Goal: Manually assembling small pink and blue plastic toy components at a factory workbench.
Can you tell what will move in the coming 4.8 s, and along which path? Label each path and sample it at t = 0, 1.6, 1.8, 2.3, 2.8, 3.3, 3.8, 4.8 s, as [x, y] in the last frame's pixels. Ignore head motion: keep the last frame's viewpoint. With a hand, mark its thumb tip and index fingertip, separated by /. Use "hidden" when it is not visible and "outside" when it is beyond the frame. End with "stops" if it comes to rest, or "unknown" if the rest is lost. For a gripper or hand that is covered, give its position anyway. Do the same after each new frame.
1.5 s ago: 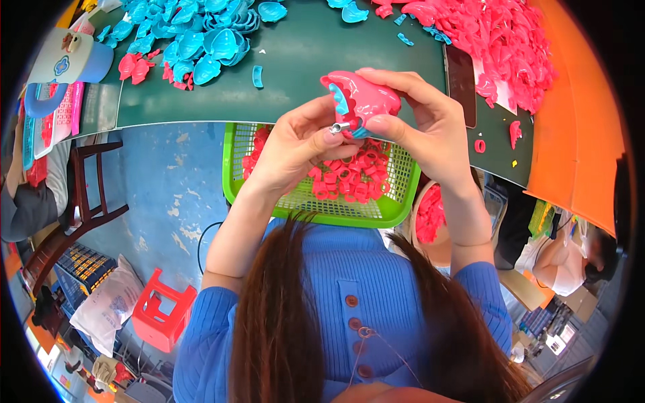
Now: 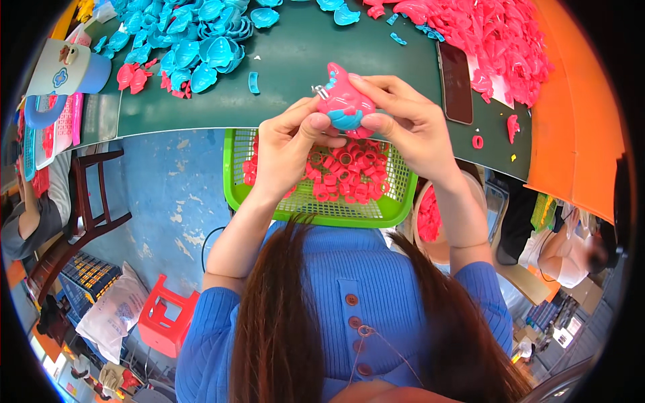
pink and blue toy body with metal pin: [343, 111] [288, 113] [328, 133] [364, 142] [376, 148] [406, 177] hidden hidden
pink toy shell half: [350, 98] [295, 123] [334, 146] [367, 156] [379, 163] [407, 191] hidden hidden
pink plastic ring: hidden hidden [376, 137] [399, 141] [406, 146] [423, 175] hidden hidden
pink toy shell half with metal pin: [512, 127] [512, 127] [512, 127] [512, 127] [512, 127] [512, 127] [512, 127] [375, 110]
left hand: [326, 115]/[337, 97] [290, 131]/[277, 91] [326, 153]/[319, 106] [358, 163]/[357, 117] [367, 168]/[370, 122] [402, 196]/[402, 151] [410, 169]/[420, 150] [391, 125]/[376, 83]
right hand: [364, 124]/[351, 82] [320, 177]/[317, 167] [366, 148]/[364, 130] [394, 153]/[388, 124] [406, 165]/[406, 138] [415, 192]/[425, 162] [425, 158]/[432, 161] [394, 128]/[400, 114]

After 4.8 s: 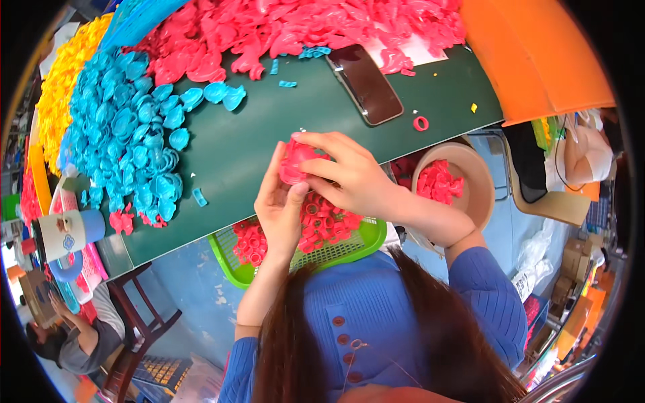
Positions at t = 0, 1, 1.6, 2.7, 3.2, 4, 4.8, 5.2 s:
pink toy shell half with metal pin: [299, 163] [262, 185] [269, 195] [234, 193] [257, 183] [255, 180] [214, 199] [214, 199]
small blue toothed strip: hidden [290, 170] [254, 187] [232, 202] [254, 204] [258, 204] [211, 220] [210, 221]
blue curved belly piece: [178, 139] [178, 139] [178, 139] [193, 136] [223, 184] [227, 183] [209, 199] [211, 198]
pink toy shell half: hidden hidden hidden hidden hidden hidden [178, 88] [203, 72]
left hand: [304, 181]/[280, 147] [259, 204]/[226, 178] [271, 211]/[228, 186] [214, 217]/[205, 194] [226, 209]/[226, 190] [246, 217]/[229, 185] [190, 238]/[201, 194] [189, 237]/[204, 193]
right hand: [311, 179]/[306, 167] [301, 176]/[286, 163] [270, 190]/[258, 185] [192, 124]/[185, 123] [233, 174]/[226, 167] [237, 180]/[234, 174] [209, 156]/[212, 150] [212, 60]/[208, 54]

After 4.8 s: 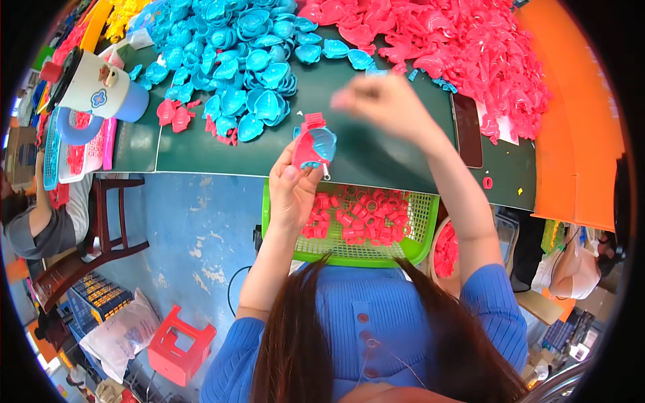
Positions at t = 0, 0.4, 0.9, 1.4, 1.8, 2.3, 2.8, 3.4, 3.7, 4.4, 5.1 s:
pink toy shell half with metal pin: [309, 147] [309, 146] [346, 147] [359, 157] [373, 172] [376, 176] [380, 156] [388, 159] [390, 166] [328, 166] [379, 196]
small blue toothed strip: [311, 164] [308, 165] [341, 160] [349, 165] [364, 172] [367, 173] [377, 145] hidden hidden hidden hidden
blue curved belly piece: [324, 143] [324, 143] [366, 152] [382, 169] [385, 172] [389, 174] [394, 177] [393, 177] [393, 183] [330, 178] [381, 206]
pink toy shell half: [358, 33] [361, 36] [399, 134] [410, 138] [393, 176] [391, 178] [397, 158] [400, 192] [399, 201] [340, 191] [391, 219]
left hand: [290, 168]/[304, 135] [289, 166]/[305, 135] [308, 147]/[341, 141] [321, 148]/[363, 156] [337, 149]/[375, 163] [343, 148]/[377, 162] [384, 193]/[371, 147] [376, 175]/[365, 149] [382, 200]/[370, 157] [342, 194]/[325, 149] [388, 227]/[375, 183]
right hand: [342, 107]/[342, 104] [368, 33]/[368, 26] [409, 140]/[409, 135] [407, 145]/[412, 123] [395, 192]/[387, 152] [391, 194]/[384, 157] [394, 167]/[391, 137] [395, 195]/[400, 148] [404, 189]/[406, 162] [346, 201]/[351, 198] [410, 207]/[408, 182]

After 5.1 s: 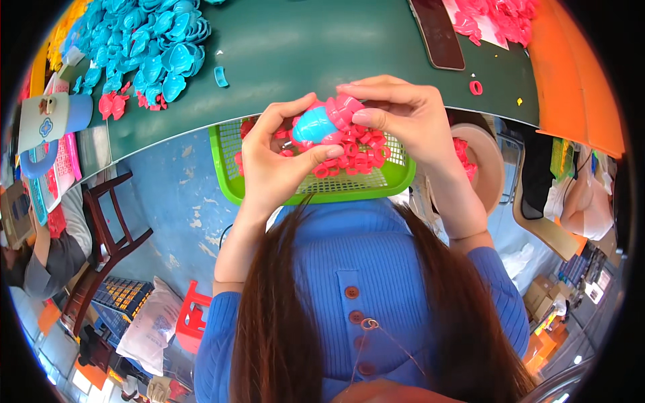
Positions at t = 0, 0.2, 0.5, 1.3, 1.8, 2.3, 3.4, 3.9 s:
pink toy shell half with metal pin: [319, 114] [332, 126] [350, 124] [448, 149] hidden hidden hidden hidden
blue curved belly piece: [314, 125] [329, 137] [345, 132] [444, 145] hidden hidden hidden hidden
pink toy shell half: [328, 138] [343, 151] [360, 146] [449, 159] hidden hidden hidden hidden
pink plastic ring: [350, 107] [367, 124] [384, 119] [462, 145] hidden hidden hidden hidden
pink toy shell half: [468, 27] [468, 27] [468, 27] [468, 27] [468, 27] [468, 27] outside [317, 61]
small metal pin: hidden hidden hidden hidden hidden hidden [468, 57] [363, 51]
left hand: [339, 150]/[311, 100] [353, 166]/[331, 108] [370, 166]/[351, 105] [415, 173]/[402, 117] [363, 156]/[377, 122] [418, 93]/[421, 72] [371, 0]/outside [308, 78]/[305, 44]
right hand: [358, 119]/[345, 88] [370, 143]/[361, 109] [379, 136]/[380, 104] [465, 150]/[461, 134] [432, 165]/[425, 162] [523, 62]/[523, 61] [476, 64]/[469, 53] [375, 58]/[365, 42]

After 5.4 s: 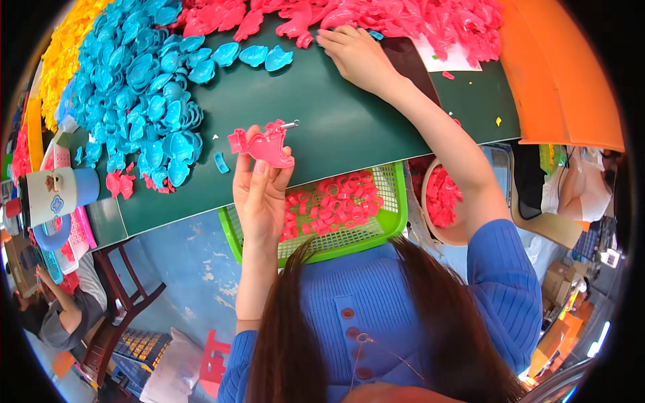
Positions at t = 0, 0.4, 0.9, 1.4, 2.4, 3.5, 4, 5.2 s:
pink toy shell half: [264, 145] [267, 170] [307, 203] [316, 198] [248, 186] [331, 176] [328, 175] [218, 176]
small metal pin: [290, 125] [276, 130] [302, 155] [315, 150] [262, 150] hidden hidden [263, 181]
small blue toothed strip: hidden hidden [320, 170] [325, 167] [271, 168] [348, 178] [341, 177] [242, 180]
blue curved belly piece: [278, 58] [278, 58] [278, 58] [278, 58] [278, 58] [331, 141] [325, 146] [244, 152]
left hand: [260, 160]/[255, 131] [297, 176]/[254, 138] [330, 201]/[282, 163] [334, 195]/[294, 154] [262, 189]/[247, 157] [324, 177]/[321, 153] [318, 176]/[318, 153] [247, 181]/[217, 150]
right hand: [331, 51]/[323, 40] [363, 175]/[353, 161] [336, 178]/[331, 167] [342, 178]/[333, 170] [285, 108]/[277, 98] [347, 139]/[349, 132] [344, 151]/[342, 139] [254, 165]/[259, 157]

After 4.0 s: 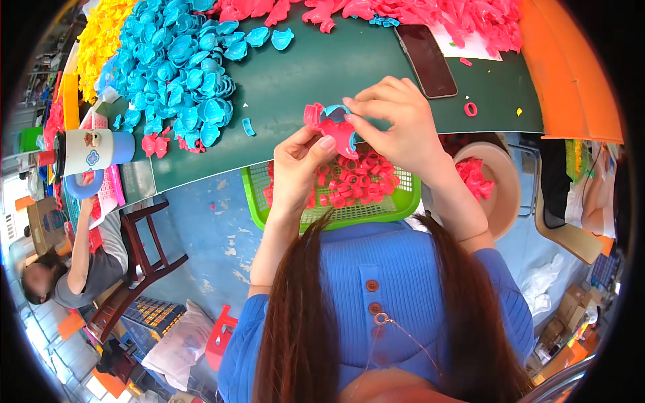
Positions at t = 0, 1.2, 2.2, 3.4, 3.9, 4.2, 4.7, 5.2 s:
pink toy shell half: [334, 130] [257, 127] [287, 116] [305, 127] [302, 130] [299, 118] [310, 118] [314, 131]
small metal pin: hidden [283, 143] [294, 139] [303, 144] [299, 145] [298, 130] [283, 140] hidden
small blue toothed strip: [353, 142] [265, 142] [279, 124] [295, 126] [290, 123] [291, 113] hidden hidden
blue curved belly piece: [338, 112] [267, 116] [307, 117] hidden hidden hidden [311, 132] [314, 143]
pink toy shell half: hidden hidden [363, 79] [307, 117] [309, 118] [310, 110] [321, 144] [325, 157]
left hand: [330, 139]/[334, 120] [269, 142]/[245, 115] [275, 126]/[291, 114] [290, 126]/[305, 114] [290, 126]/[303, 111] [302, 134]/[295, 109] [320, 156]/[301, 111] [324, 165]/[307, 125]
right hand: [355, 117]/[353, 106] [275, 126]/[281, 120] [366, 70]/[370, 71] [315, 142]/[301, 102] [313, 141]/[300, 107] [312, 139]/[299, 96] [323, 144]/[316, 109] [335, 152]/[325, 122]

